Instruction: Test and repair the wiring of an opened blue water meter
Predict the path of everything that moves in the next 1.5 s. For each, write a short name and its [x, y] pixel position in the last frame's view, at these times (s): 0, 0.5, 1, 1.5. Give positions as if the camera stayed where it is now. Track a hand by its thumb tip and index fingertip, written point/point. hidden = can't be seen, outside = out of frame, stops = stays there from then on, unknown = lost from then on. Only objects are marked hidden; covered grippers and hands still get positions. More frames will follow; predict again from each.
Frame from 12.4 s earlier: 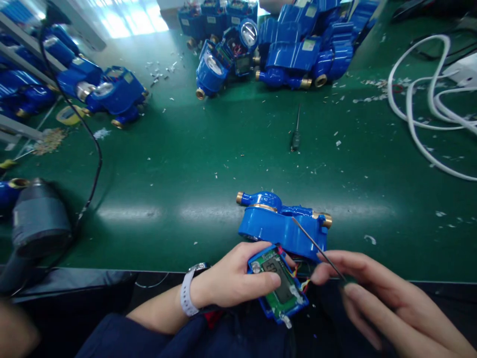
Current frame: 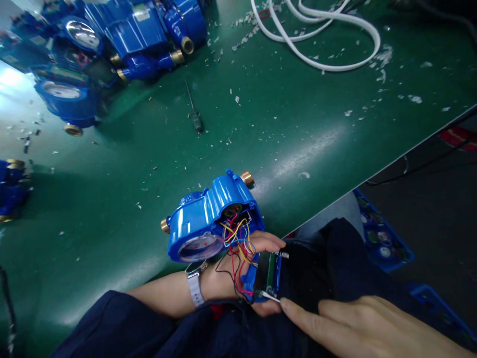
left hand: [282, 334]/[282, 250] [280, 322]/[277, 248] [266, 317]/[267, 248] [287, 328]/[269, 242]

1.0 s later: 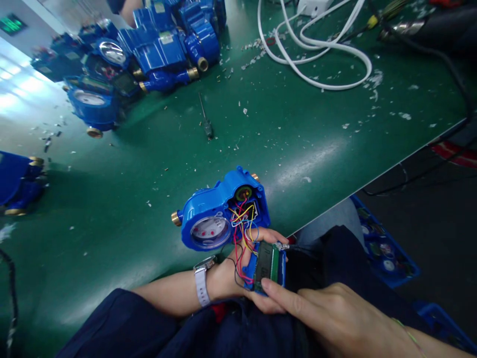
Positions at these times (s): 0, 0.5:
left hand: [272, 303]/[272, 243] [291, 319]/[274, 237]
right hand: [315, 325]/[260, 287] [311, 285]/[286, 257]

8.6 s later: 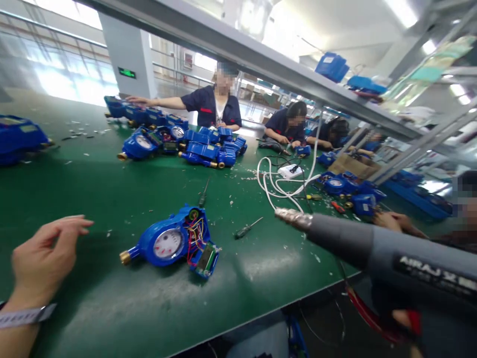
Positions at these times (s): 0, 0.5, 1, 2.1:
green-handled screwdriver: [247, 229] [247, 229] [247, 229] [228, 238]
gray heat gun with metal nozzle: hidden [410, 271] [360, 233] [326, 219]

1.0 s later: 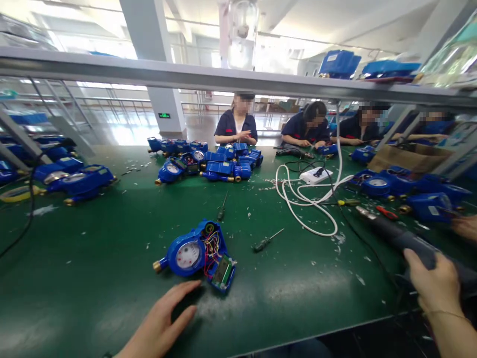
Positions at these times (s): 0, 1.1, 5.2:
opened blue water meter body: [192, 252] [192, 252] [195, 267]
wired LCD circuit module in blue tray: [222, 273] [222, 277] [202, 339]
green-handled screwdriver: [268, 241] [246, 252] hidden
gray heat gun with metal nozzle: [414, 247] [341, 226] [341, 226]
left hand: [193, 304]/[201, 283] [216, 293]/[223, 266] outside/[222, 313]
right hand: [402, 239]/[412, 236] [240, 265]/[243, 253] unknown

